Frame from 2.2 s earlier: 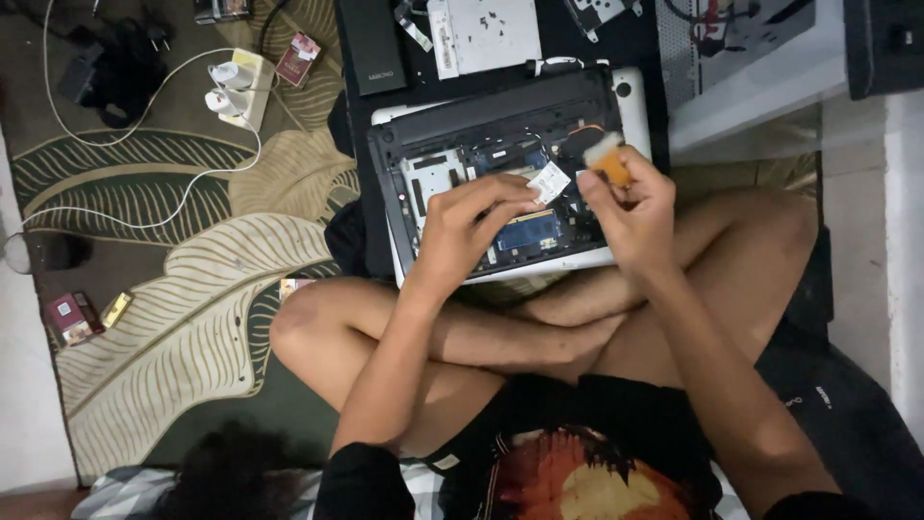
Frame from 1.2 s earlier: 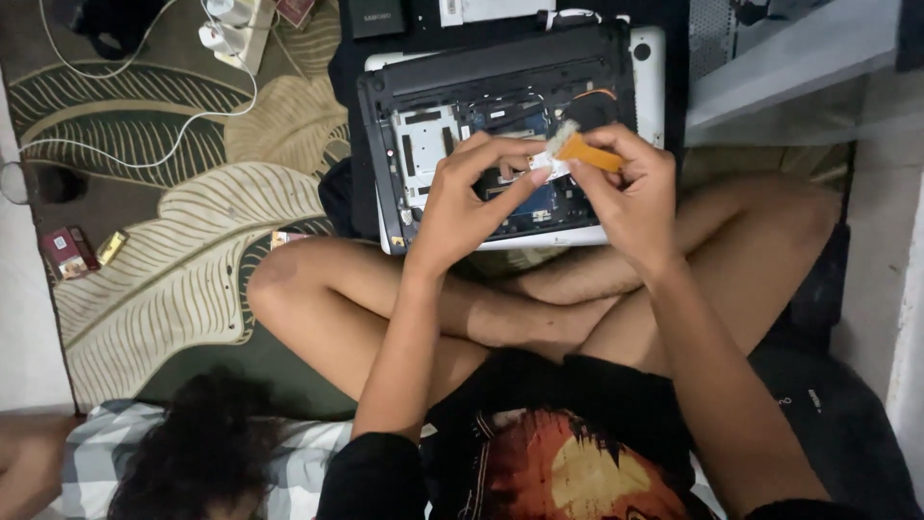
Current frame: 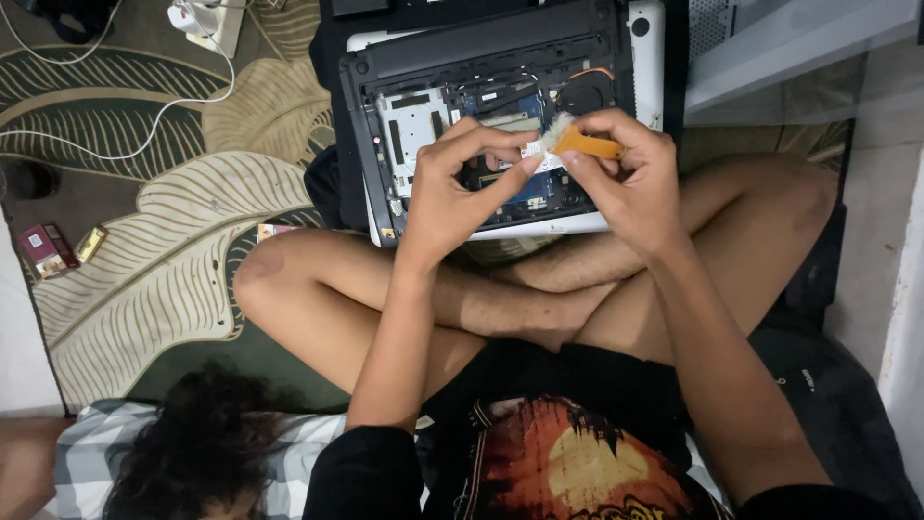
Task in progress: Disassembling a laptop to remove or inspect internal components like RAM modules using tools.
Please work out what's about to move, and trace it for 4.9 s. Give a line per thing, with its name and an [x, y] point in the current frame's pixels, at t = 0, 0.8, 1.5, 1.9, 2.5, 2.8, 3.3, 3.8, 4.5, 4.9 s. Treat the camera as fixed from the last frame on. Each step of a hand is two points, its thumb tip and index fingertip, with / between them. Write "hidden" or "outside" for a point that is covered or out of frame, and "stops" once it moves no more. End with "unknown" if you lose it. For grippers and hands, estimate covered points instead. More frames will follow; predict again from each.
small orange-handled brush: [589, 146] [589, 149] [594, 150] [583, 153] [578, 161] [577, 163] [591, 157] [600, 151] [596, 151] [578, 149]
left hand: [536, 164]/[535, 139] [535, 159]/[532, 144] [533, 156]/[526, 139] [527, 154]/[531, 142] [528, 151]/[540, 143] [527, 155]/[538, 152] [524, 146]/[534, 130] [543, 165]/[523, 143] [539, 168]/[543, 132] [550, 182]/[542, 126]
right hand: [565, 152]/[567, 138] [567, 153]/[566, 140] [559, 162]/[575, 138] [558, 162]/[563, 142] [555, 166]/[554, 150] [553, 167]/[553, 157] [548, 173]/[560, 161] [562, 162]/[578, 163] [569, 163]/[576, 155] [563, 161]/[567, 136]

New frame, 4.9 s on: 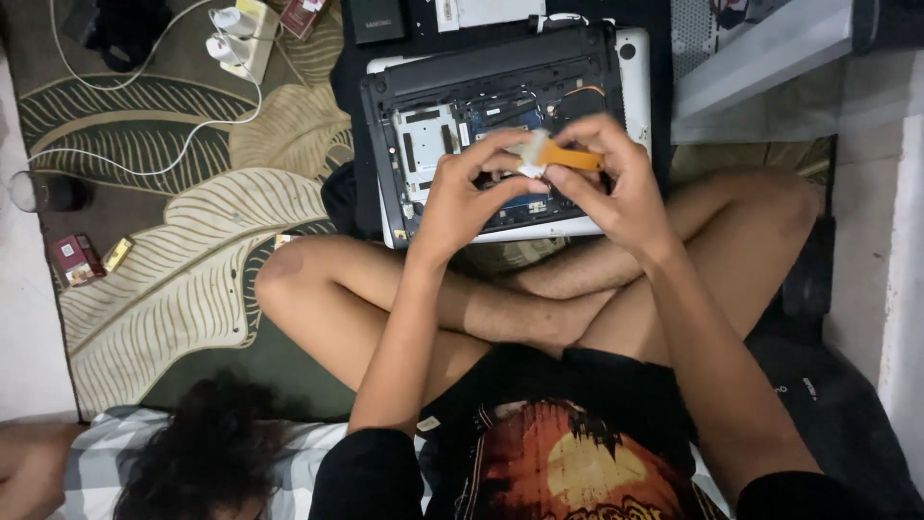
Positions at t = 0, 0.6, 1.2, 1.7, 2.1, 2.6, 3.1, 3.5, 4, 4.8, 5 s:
small orange-handled brush: [572, 157] [597, 186] [602, 143] [646, 110] [629, 154] [615, 152] [607, 155] [604, 141] [656, 130] [635, 144] [629, 152]
left hand: [546, 187]/[538, 136] [543, 181]/[528, 143] [542, 184]/[531, 144] [534, 181]/[516, 149] [538, 181]/[510, 156] [538, 189]/[528, 154] [536, 194]/[526, 158] [536, 192]/[527, 159] [536, 177]/[515, 151] [536, 178]/[510, 157] [537, 179]/[510, 158]
right hand: [558, 168]/[562, 146] [610, 173]/[615, 164] [598, 144]/[602, 148] [658, 117]/[657, 110] [634, 142]/[652, 132] [620, 136]/[636, 128] [606, 144]/[618, 134] [607, 138]/[616, 128] [665, 116]/[664, 111] [633, 149]/[620, 145] [637, 152]/[622, 147]

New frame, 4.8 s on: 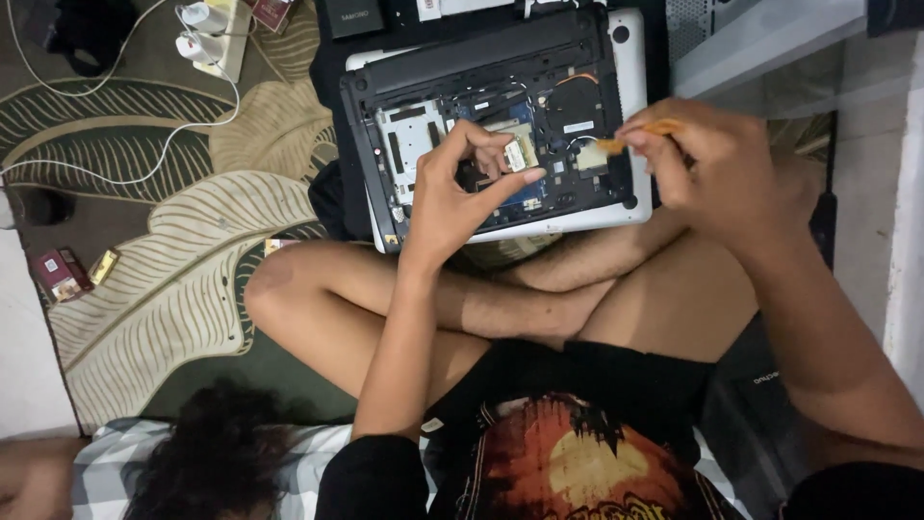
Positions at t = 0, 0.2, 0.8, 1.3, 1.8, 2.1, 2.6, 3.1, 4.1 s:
small orange-handled brush: [635, 136] [629, 145] [652, 152] [629, 164] [585, 165] [578, 176] [576, 177] [506, 132] [495, 140]
small circuit module with white label: [514, 156] [514, 156] [514, 156] [489, 134] [332, 120] [340, 117] stops
left hand: [535, 176]/[506, 155] [535, 177]/[507, 156] [536, 177]/[508, 155] [505, 161]/[475, 128] [347, 131]/[321, 125] [358, 129]/[330, 124] stops
right hand: [634, 141]/[620, 137] [637, 144]/[622, 139] [666, 138]/[652, 135] [624, 157]/[614, 159] [594, 164]/[579, 160] [602, 172]/[581, 177] [611, 171]/[588, 177] [511, 127]/[501, 132] [500, 126]/[491, 134]

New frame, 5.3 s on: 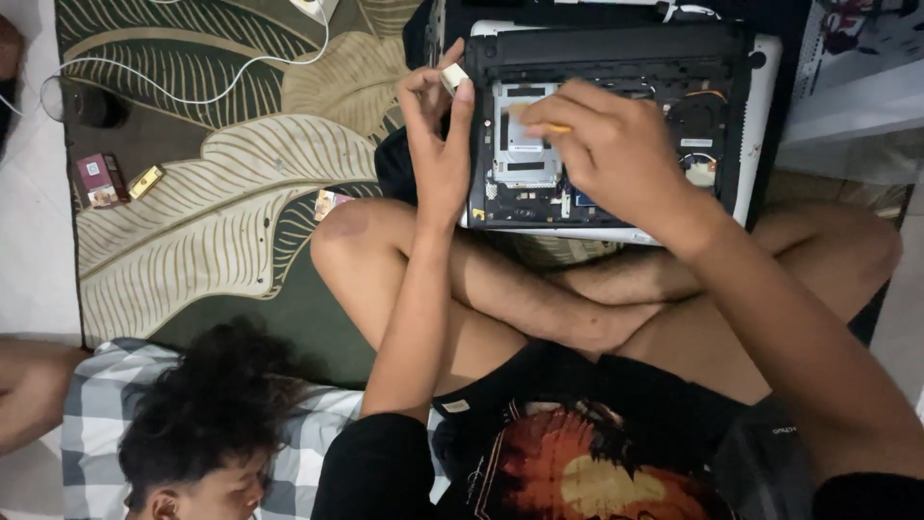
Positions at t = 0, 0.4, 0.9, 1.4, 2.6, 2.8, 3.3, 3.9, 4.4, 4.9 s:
small orange-handled brush: [537, 123] [520, 95] [522, 83] [737, 48] [671, 116] [643, 142] [647, 108] [640, 167] [707, 174] [710, 218]
small circuit module with white label: [455, 78] [448, 73] [458, 74] [461, 69] [462, 73] [459, 71] [461, 72] [470, 66] [462, 73] [464, 73]
left hand: [468, 93]/[444, 83] [461, 89]/[443, 84] [471, 88]/[449, 81] [471, 86]/[453, 84] [470, 86]/[450, 86] [471, 87]/[453, 76] [471, 87]/[451, 86] [482, 76]/[458, 62] [474, 88]/[453, 86] [474, 90]/[457, 89]
right hand: [555, 125]/[528, 121] [519, 98]/[513, 100] [534, 83]/[516, 81] [737, 44]/[723, 46] [679, 119]/[664, 120] [655, 126]/[643, 139] [662, 111]/[641, 119] [648, 160]/[634, 167] [715, 205]/[688, 194] [724, 223]/[710, 218]

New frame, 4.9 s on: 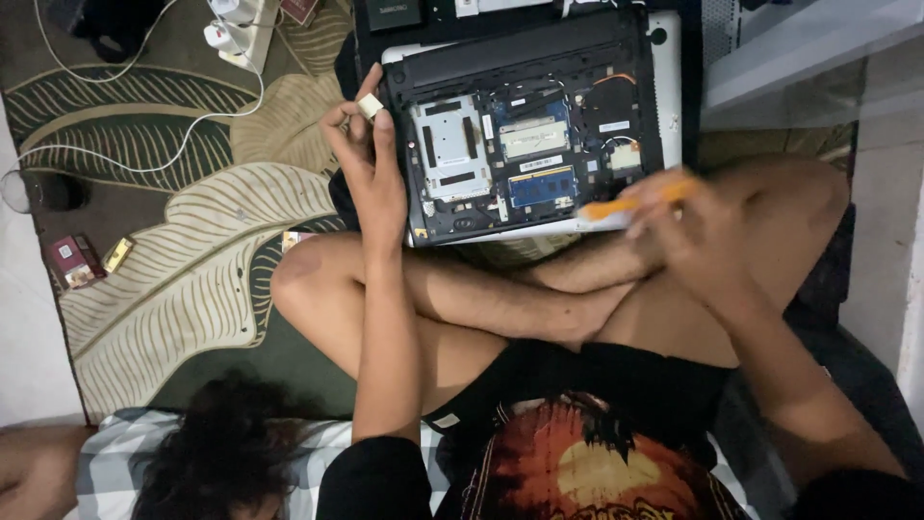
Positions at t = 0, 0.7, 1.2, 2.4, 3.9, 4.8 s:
small orange-handled brush: [635, 201] [866, 246] [838, 289] [855, 257] [781, 214] [645, 181]
right hand: [648, 205]/[635, 201] [910, 219]/[872, 240] [791, 281]/[826, 285] [803, 247]/[841, 252] [786, 222]/[775, 210] [651, 188]/[634, 176]

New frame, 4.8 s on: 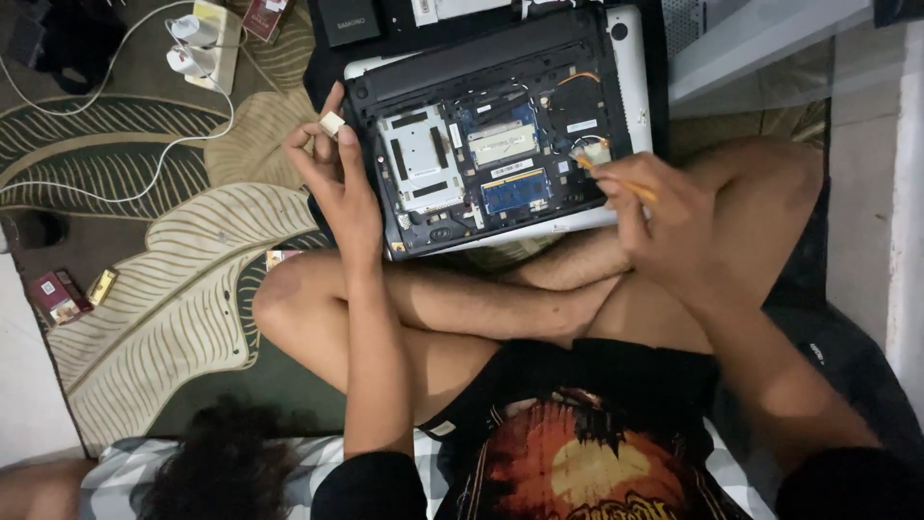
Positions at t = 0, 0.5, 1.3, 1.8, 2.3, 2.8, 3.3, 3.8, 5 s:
small orange-handled brush: [618, 179] [603, 168] [533, 253] [703, 205] [636, 37] [520, 71] [407, 159] [396, 148] [559, 165]
small circuit module with white label: [332, 124] [335, 125] [339, 120] [337, 120] [332, 122] [334, 120] [326, 120] [327, 118] [362, 124]
left hand: [345, 134]/[331, 133] [351, 135]/[332, 136] [353, 134]/[336, 132] [346, 127]/[329, 122] [347, 134]/[326, 129] [353, 135]/[329, 132] [340, 133]/[322, 131] [340, 133]/[323, 128] [391, 132]/[340, 115]
right hand: [625, 185]/[606, 175] [611, 169]/[591, 168] [536, 256]/[528, 241] [694, 211]/[687, 213] [622, 34]/[616, 39] [529, 82]/[502, 82] [414, 149]/[401, 157] [397, 140]/[390, 147] [564, 155]/[540, 157]

